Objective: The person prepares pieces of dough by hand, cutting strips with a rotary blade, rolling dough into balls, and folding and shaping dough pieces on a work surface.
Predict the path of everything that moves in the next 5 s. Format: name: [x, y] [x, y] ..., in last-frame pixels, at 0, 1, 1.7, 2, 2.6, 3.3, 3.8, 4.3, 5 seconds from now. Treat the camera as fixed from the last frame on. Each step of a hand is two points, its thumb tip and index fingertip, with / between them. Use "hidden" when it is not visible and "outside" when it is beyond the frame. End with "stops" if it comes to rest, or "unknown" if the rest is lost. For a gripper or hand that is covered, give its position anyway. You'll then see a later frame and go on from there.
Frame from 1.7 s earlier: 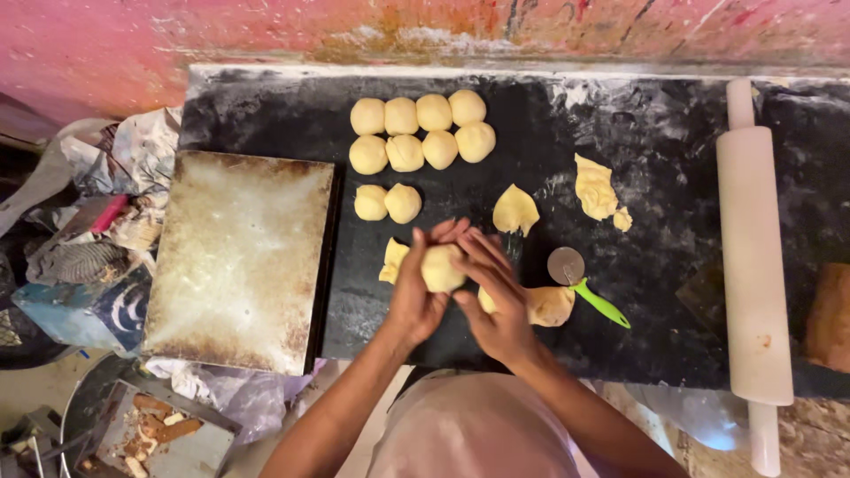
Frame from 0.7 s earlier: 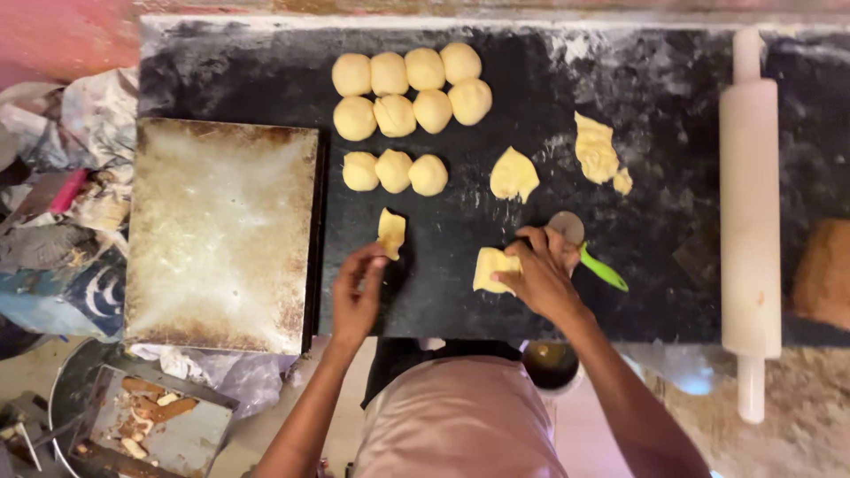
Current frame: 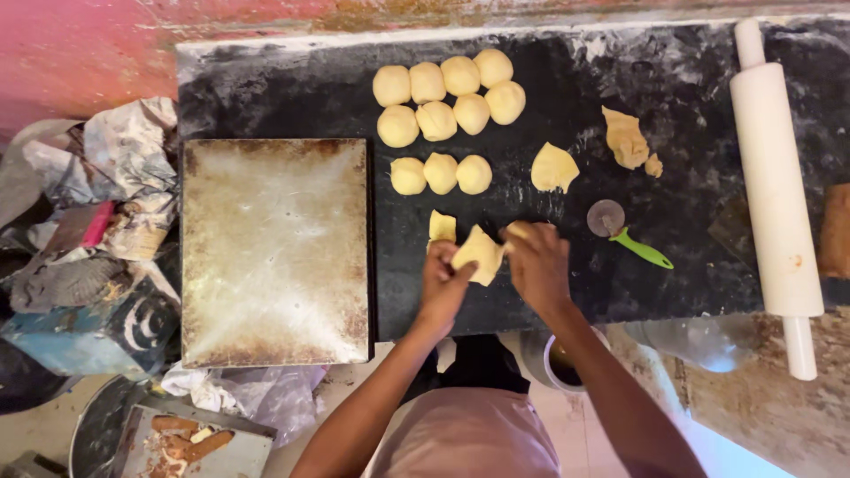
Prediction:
dough piece: [478, 255] [481, 265] [556, 263] [567, 253] [519, 278] [471, 264] [580, 87] [519, 121] [533, 139]
dough strip: [521, 232] [568, 225] [568, 225] [568, 225] [568, 225] [568, 225] [568, 225] [568, 225] [551, 206]
left hand: [475, 266]/[457, 250] [486, 288]/[479, 251] [526, 267]/[535, 234] [500, 239]/[502, 215] [431, 232]/[465, 167] [419, 221]/[440, 186] outside [202, 273]/[198, 248] [432, 266]/[433, 241]
right hand: [509, 254]/[504, 231] [491, 263]/[478, 238] [549, 279]/[546, 259] [546, 264]/[535, 230] [501, 272]/[483, 246] [470, 271]/[453, 223] [548, 94]/[570, 68] [515, 122]/[534, 94] [556, 172]/[568, 168]

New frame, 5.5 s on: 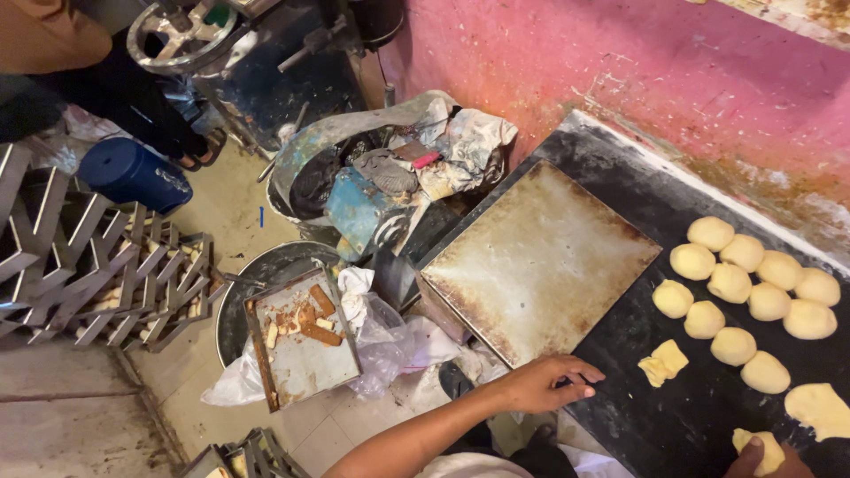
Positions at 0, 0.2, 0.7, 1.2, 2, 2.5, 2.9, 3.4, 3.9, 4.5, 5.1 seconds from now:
dough strip: [758, 449] [773, 454] [781, 467] outside [737, 454] [730, 460] [725, 464] [719, 470] outside [709, 454] [713, 452]
left hand: [592, 395]/[600, 378] [580, 396]/[589, 380] [565, 451]/[573, 432] outside/[569, 473] [613, 441]/[622, 417] [423, 246]/[531, 192] [683, 415]/[688, 395] [710, 466]/[715, 447] [688, 452]/[692, 440] [656, 426]/[650, 394] [637, 409]/[640, 383]
right hand: [760, 428]/[756, 438] [773, 437]/[767, 439] [756, 434]/[791, 447] [753, 452]/[790, 468] [683, 429]/[734, 414] unknown

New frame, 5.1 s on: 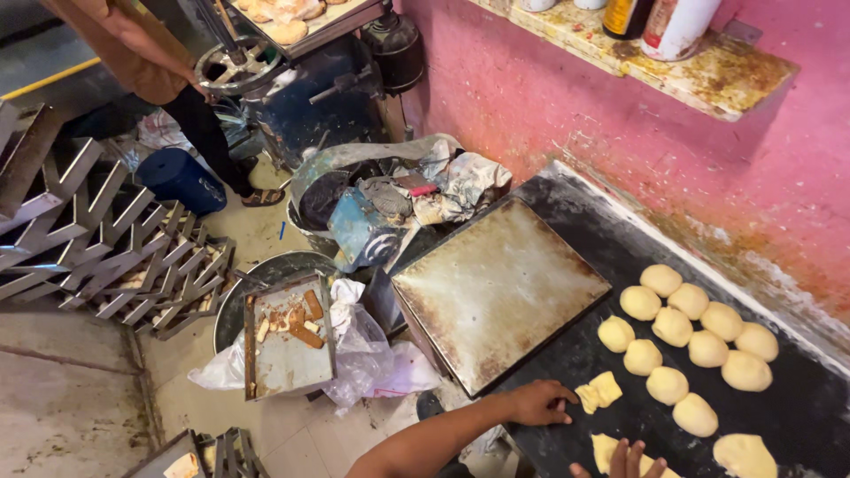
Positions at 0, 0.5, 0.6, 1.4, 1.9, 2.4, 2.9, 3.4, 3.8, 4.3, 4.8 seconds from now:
dough strip: [624, 459] [613, 451] [628, 468] [613, 466] outside outside [620, 465] [618, 463] [604, 460] stops
small dough scrap: [599, 392] [599, 392] [599, 392] [599, 392] [601, 398] [677, 475] stops
leaf-shaped dough piece: [744, 455] [744, 455] [744, 455] [744, 455] [744, 455] [744, 455] [744, 455] [744, 455] [744, 455] [630, 451] [616, 443]
left hand: [575, 426]/[582, 403] [563, 423]/[572, 404] [558, 427]/[567, 409] [567, 467]/[590, 451] [563, 398]/[582, 391] [634, 462]/[637, 434] [578, 471]/[599, 457] [578, 433]/[575, 430] [572, 428]/[570, 425] [566, 426]/[577, 411] [544, 340]/[535, 333]
right hand: [570, 448]/[579, 443] [566, 430]/[577, 396] [576, 429]/[597, 402] outside outside outside outside outside outside [603, 452]/[615, 443] [602, 444]/[609, 436]

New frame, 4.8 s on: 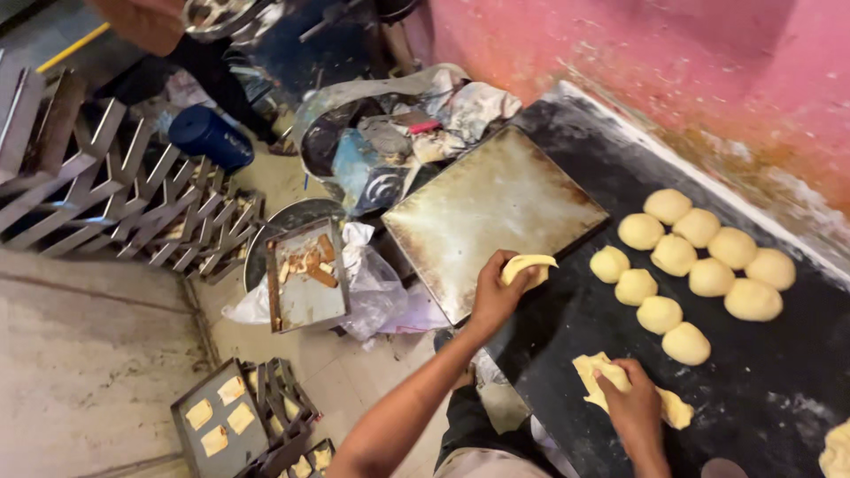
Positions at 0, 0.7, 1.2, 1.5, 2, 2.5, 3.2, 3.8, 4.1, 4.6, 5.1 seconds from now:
leaf-shaped dough piece: [610, 374] [629, 350] [601, 355] [592, 366] [606, 378] [638, 394] [588, 319] [567, 317] [546, 312] [496, 316] [552, 275]
left hand: [534, 275]/[526, 269] [606, 348]/[613, 340] [600, 346]/[614, 344] [585, 366]/[614, 355] [613, 357]/[623, 345] [650, 413]/[653, 386] [605, 329]/[609, 296] [560, 316]/[592, 303] [530, 253]/[564, 268] [527, 235]/[588, 270] [551, 262]/[558, 251]
right hand: [602, 376]/[612, 369] [627, 364]/[645, 336] [594, 382]/[610, 344] [608, 380]/[636, 354] [615, 429]/[624, 428] [665, 417]/[689, 391] [599, 346]/[611, 340] [556, 334]/[571, 317] [533, 310]/[558, 295] [502, 276]/[519, 273] [575, 324]/[604, 314]

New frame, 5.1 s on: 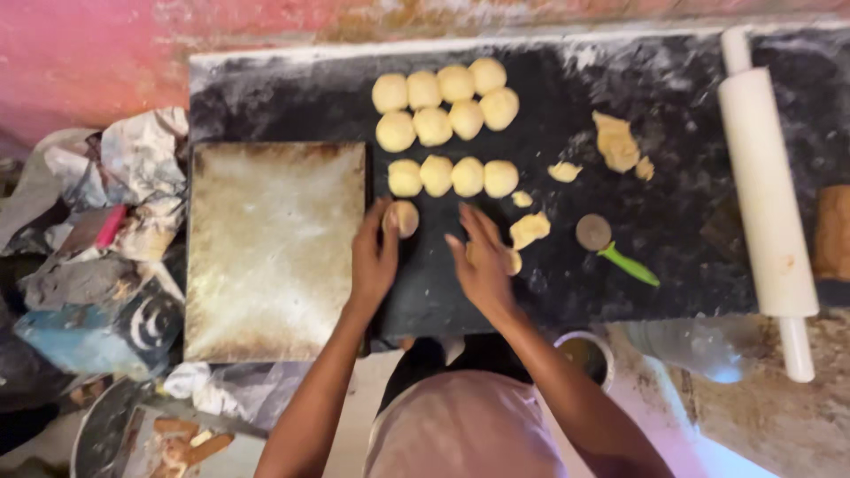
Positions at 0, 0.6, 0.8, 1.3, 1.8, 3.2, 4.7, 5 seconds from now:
dough strip: [505, 260] [462, 233] [462, 238] [512, 247] [514, 262] [510, 229] [438, 298] [438, 235]
small dough scrap: [530, 230] [530, 230] [530, 230] [530, 230] [551, 229] [561, 227] [540, 240] [540, 240]
tiny dough bit: [644, 169] [644, 169] [644, 169] [626, 202] hidden hidden hidden hidden
left hand: [393, 219]/[386, 201] [475, 228]/[464, 210] [471, 227]/[467, 214] [507, 229]/[512, 217] [538, 248]/[525, 223] [527, 249]/[526, 212] [372, 234]/[437, 182] [360, 230]/[357, 190]
right hand: [457, 239]/[465, 210] [533, 197]/[538, 183] [569, 178]/[570, 165] [618, 215]/[612, 208] [564, 238]/[555, 220] [538, 238]/[531, 203] [425, 285]/[423, 275] [442, 246]/[441, 217]

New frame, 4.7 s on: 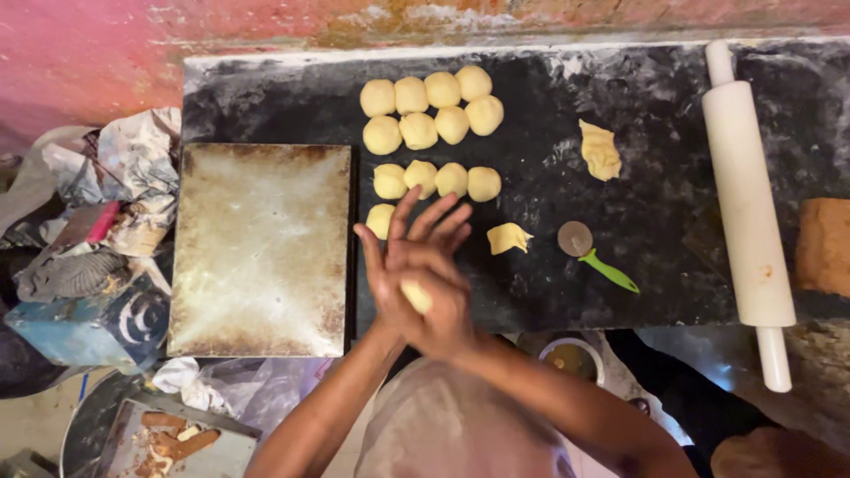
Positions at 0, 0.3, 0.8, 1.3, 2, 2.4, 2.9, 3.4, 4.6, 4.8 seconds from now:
dough strip: [416, 295] [421, 236] [439, 220] stops
small dough scrap: [507, 238] [507, 238] [599, 171] hidden hidden hidden hidden hidden hidden hidden
ragged dough piece: [599, 150] [599, 150] [600, 149] [541, 205] [522, 243] [503, 242] [507, 247] [483, 223] [488, 261] [508, 297]
left hand: [348, 226]/[416, 180] [341, 224]/[342, 187] [473, 242]/[468, 226] [573, 216]/[566, 189] [557, 258]/[544, 224] [516, 243]/[515, 218] [499, 215]/[485, 202] [497, 207]/[486, 187] [456, 211]/[494, 204] [451, 219]/[500, 191]
right hand: [396, 277]/[396, 268] [421, 244]/[421, 215] [602, 175]/[607, 168] [573, 198]/[561, 166] [554, 242]/[540, 213] [541, 285]/[542, 253] [556, 284]/[559, 283] [540, 253]/[559, 219] [518, 271]/[513, 244] [488, 278]/[494, 265]

